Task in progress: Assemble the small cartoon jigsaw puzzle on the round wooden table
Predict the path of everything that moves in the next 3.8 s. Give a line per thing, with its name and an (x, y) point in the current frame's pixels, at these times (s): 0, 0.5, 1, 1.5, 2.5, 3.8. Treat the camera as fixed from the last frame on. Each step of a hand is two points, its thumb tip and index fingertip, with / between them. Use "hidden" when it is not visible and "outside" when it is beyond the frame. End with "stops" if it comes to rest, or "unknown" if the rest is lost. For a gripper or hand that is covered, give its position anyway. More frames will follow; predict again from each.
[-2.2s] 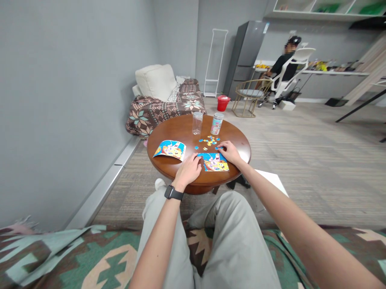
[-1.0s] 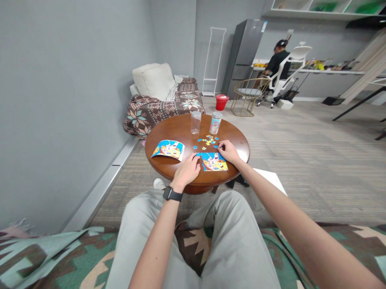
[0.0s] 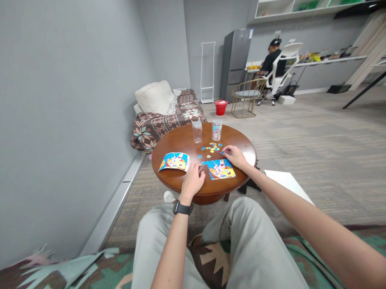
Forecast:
left hand: (202, 172)/(204, 166) (196, 170)/(199, 166) (199, 172)/(202, 167) (198, 171)/(202, 165) (196, 164)/(198, 162) (198, 167)/(201, 167)
right hand: (224, 154)/(222, 153) (202, 162)/(201, 159) (207, 159)/(204, 158) (230, 161)/(225, 161) stops

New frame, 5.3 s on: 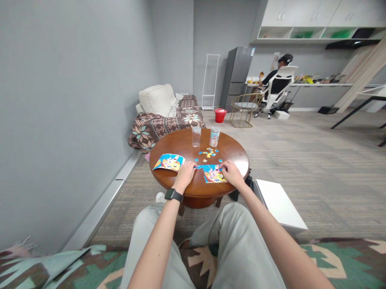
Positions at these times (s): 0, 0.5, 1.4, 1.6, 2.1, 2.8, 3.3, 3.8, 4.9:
left hand: (195, 169)/(197, 168) (196, 169)/(198, 171) (194, 169)/(195, 169) (194, 169)/(195, 168) (194, 169)/(195, 168) (199, 156)/(198, 158) (197, 159)/(200, 158) stops
right hand: (223, 168)/(219, 169) (224, 168)/(219, 169) (225, 161)/(222, 160) (223, 161)/(220, 159) (222, 161)/(223, 162) stops

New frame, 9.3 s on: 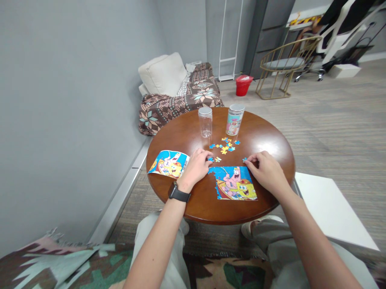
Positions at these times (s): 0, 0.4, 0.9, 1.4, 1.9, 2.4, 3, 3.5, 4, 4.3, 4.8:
right hand: (246, 160)/(248, 162) (246, 159)/(248, 161) (247, 160)/(246, 159) (248, 160)/(246, 162) (247, 162)/(242, 161) stops

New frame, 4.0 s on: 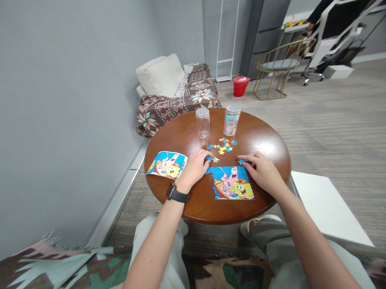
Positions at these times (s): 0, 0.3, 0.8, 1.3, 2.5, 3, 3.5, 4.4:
small blue jigsaw piece: (242, 161) (242, 161) (241, 160) (241, 159) (233, 157) stops
right hand: (244, 162)/(237, 158) (244, 162)/(239, 159) (243, 162)/(238, 158) (242, 160)/(239, 157) (236, 159)/(233, 157) stops

